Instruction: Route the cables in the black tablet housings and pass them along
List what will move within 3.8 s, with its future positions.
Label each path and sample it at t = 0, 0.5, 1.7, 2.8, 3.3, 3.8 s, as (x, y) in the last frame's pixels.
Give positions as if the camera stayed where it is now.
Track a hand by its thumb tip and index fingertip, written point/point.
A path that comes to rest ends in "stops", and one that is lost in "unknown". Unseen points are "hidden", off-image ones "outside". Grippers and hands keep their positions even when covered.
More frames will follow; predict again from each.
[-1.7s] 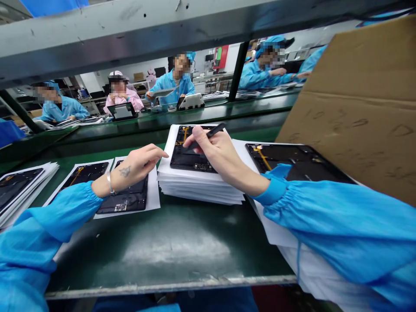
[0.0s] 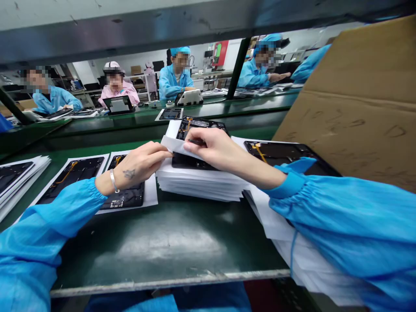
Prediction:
black pen-shaped tool: (196, 143) (197, 145) (185, 161) (186, 161) (185, 162) (191, 158)
left hand: (161, 159)/(172, 159) (160, 159)/(174, 162) (163, 148)/(164, 148) (160, 175)/(160, 171) (161, 165)/(164, 166) (171, 140)/(160, 152)
right hand: (185, 144)/(191, 149) (184, 146)/(190, 152) (192, 157)/(185, 162) (192, 158)/(187, 162) (189, 160)/(184, 164) (177, 166)/(184, 162)

